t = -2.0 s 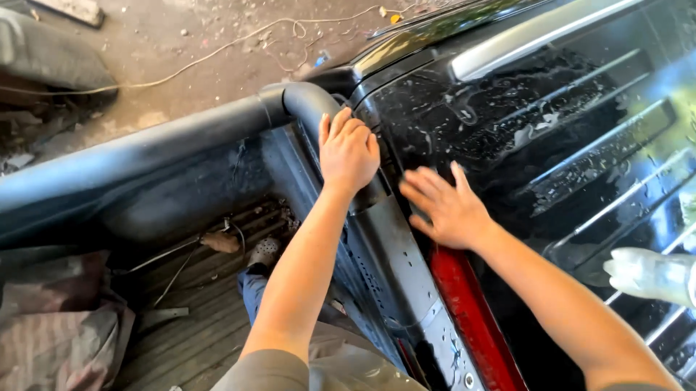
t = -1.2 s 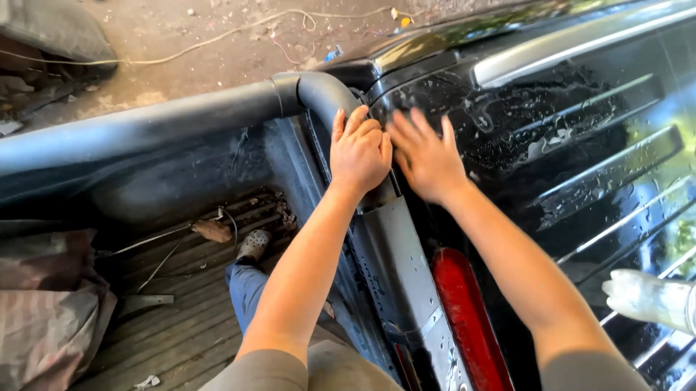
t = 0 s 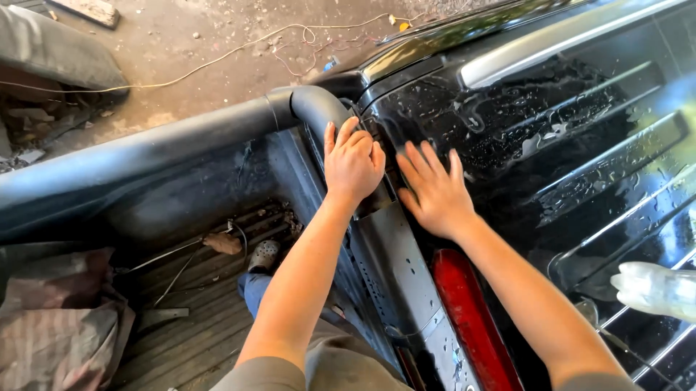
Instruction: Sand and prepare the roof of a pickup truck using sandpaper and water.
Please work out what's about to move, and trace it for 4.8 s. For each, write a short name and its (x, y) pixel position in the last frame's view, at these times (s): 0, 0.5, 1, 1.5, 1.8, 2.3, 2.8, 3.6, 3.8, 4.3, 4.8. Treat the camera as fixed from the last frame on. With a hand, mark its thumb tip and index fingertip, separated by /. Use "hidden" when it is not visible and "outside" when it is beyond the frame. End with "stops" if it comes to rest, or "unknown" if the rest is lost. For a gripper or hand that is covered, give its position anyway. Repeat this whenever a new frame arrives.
left hand: (376, 143)/(372, 148) (376, 142)/(373, 146) (377, 142)/(374, 145) (381, 143)/(376, 150) (380, 141)/(377, 146) (380, 140)/(379, 146) (384, 138)/(383, 142) stops
right hand: (403, 196)/(402, 158) (401, 153)/(401, 120) (429, 233)/(417, 205) (412, 181)/(406, 149) (390, 140)/(385, 112) (401, 128)/(398, 100) (402, 125)/(406, 95) (400, 146)/(396, 117) (399, 147)/(396, 115) (410, 122)/(412, 94) (394, 134)/(398, 99)

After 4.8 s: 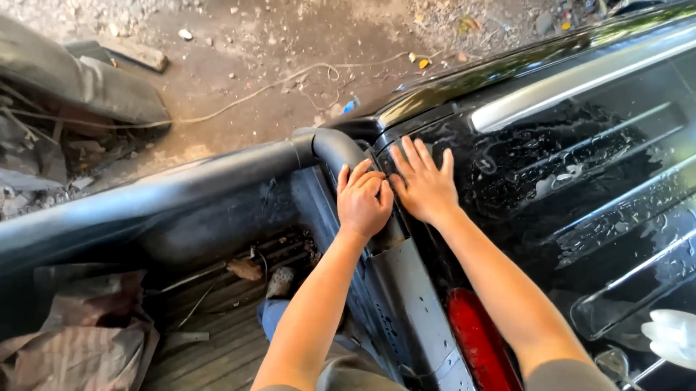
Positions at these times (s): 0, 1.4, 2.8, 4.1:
left hand: (383, 182)/(383, 182) (385, 177)/(385, 180) (478, 301)/(474, 278) (460, 251)/(494, 235)
right hand: (394, 176)/(397, 144) (410, 202)/(412, 167) (500, 311)/(492, 301) (542, 281)/(555, 275)

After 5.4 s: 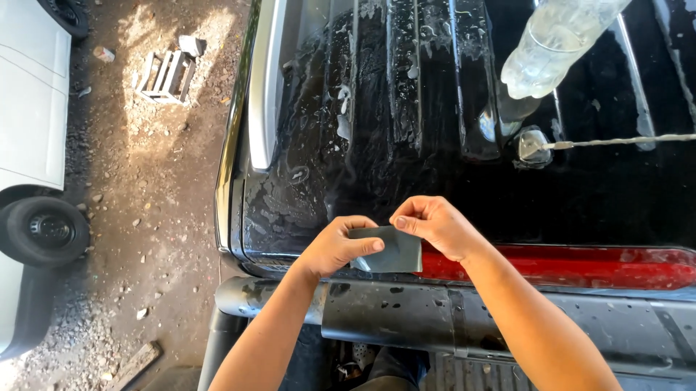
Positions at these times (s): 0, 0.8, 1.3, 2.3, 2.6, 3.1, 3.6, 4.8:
dark grey sandpaper piece: (387, 250) (346, 130) (340, 140) (377, 238) (384, 234) (366, 188) (344, 155) hidden
clear plastic water bottle with red cap: (557, 41) (557, 41) (557, 41) (557, 41) (557, 41) (557, 41) (557, 41) (454, 184)
left hand: (382, 240)/(378, 241) (370, 176)/(366, 146) (363, 177)/(354, 146) (376, 218)/(398, 212) (379, 220)/(396, 215) (374, 222)/(375, 183) (363, 175)/(354, 146) (365, 239)/(383, 208)
right hand: (395, 222)/(394, 223) (405, 220)/(408, 197) (407, 227)/(407, 203) (403, 215)/(396, 205) (407, 217)/(406, 210) (422, 211)/(426, 193) (427, 204)/(432, 187) (441, 215)/(426, 141)

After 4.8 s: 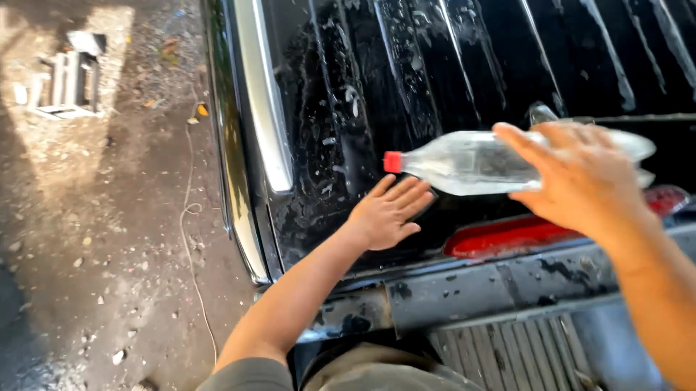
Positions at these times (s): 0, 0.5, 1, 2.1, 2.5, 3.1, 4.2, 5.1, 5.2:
dark grey sandpaper piece: hidden hidden hidden hidden (405, 74) (452, 143) (432, 131) (346, 157) (341, 173)
clear plastic water bottle with red cap: (517, 162) (569, 210) (635, 237) (688, 207) outside outside outside (479, 257) (480, 263)
left hand: (414, 229)/(425, 195) (427, 209)/(442, 182) (443, 149)/(451, 115) (432, 168)/(427, 129) (426, 95)/(411, 64) (462, 173)/(466, 137) (451, 157)/(449, 120) (360, 183)/(355, 149) (356, 198)/(353, 161)
right hand: (515, 195)/(500, 127) (587, 215)/(540, 174) (631, 257)/(609, 204) (623, 243)/(641, 175) (620, 253)/(640, 183) (630, 252)/(663, 186) (637, 260)/(639, 189) (504, 273)/(499, 206) (504, 272)/(501, 204)

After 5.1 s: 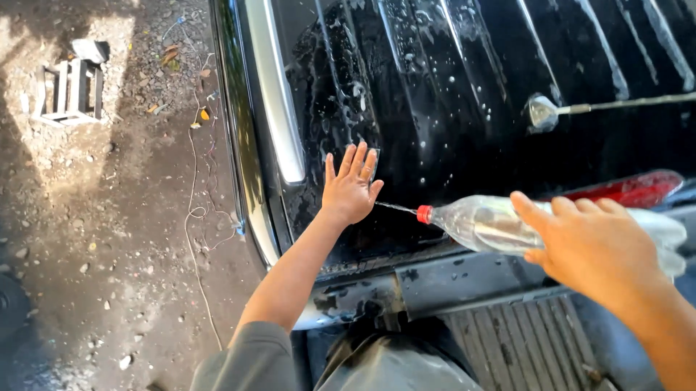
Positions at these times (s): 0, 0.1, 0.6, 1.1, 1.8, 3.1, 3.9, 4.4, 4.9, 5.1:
dark grey sandpaper piece: (362, 164) (359, 180) (381, 194) (394, 185) (318, 227) hidden hidden (430, 216) (344, 231) (379, 285)
clear plastic water bottle with red cap: (549, 230) (547, 230) (571, 119) (586, 143) (562, 134) stops
left hand: (377, 188)/(370, 156) (375, 202)/(370, 168) (395, 216)/(386, 179) (401, 217)/(399, 184) (340, 253)/(324, 220) (305, 281)/(332, 268) (413, 263)/(437, 241) (432, 250)/(443, 216) (346, 246)/(344, 222) (370, 284)/(377, 276)
right hand: (531, 259)/(520, 198) (530, 259)/(521, 196) (529, 168)/(583, 129) (538, 175)/(608, 149) (517, 246)/(533, 237) (513, 254)/(512, 251) (513, 255)/(512, 249) (513, 256)/(511, 250) (463, 253)/(474, 238) (391, 287)/(398, 267)

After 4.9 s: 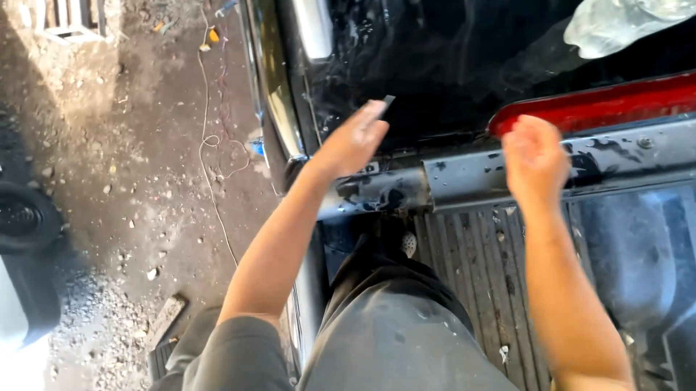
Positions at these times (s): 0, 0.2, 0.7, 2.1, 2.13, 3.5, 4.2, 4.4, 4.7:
dark grey sandpaper piece: (381, 111) (416, 163) (387, 164) hidden hidden hidden (388, 122) (331, 136) (372, 130)
left hand: (382, 126)/(380, 104) (410, 156)/(413, 158) (361, 137)/(358, 139) (288, 90)/(285, 67) (288, 90)/(285, 67) (288, 95)/(285, 70) stops
right hand: (509, 135)/(524, 119) (430, 164)/(439, 145) (390, 165)/(388, 150) (338, 132)/(324, 102) (334, 125)/(321, 95) (303, 104)/(293, 74) (383, 156)/(366, 131) (343, 168)/(323, 148) (379, 165)/(355, 145)

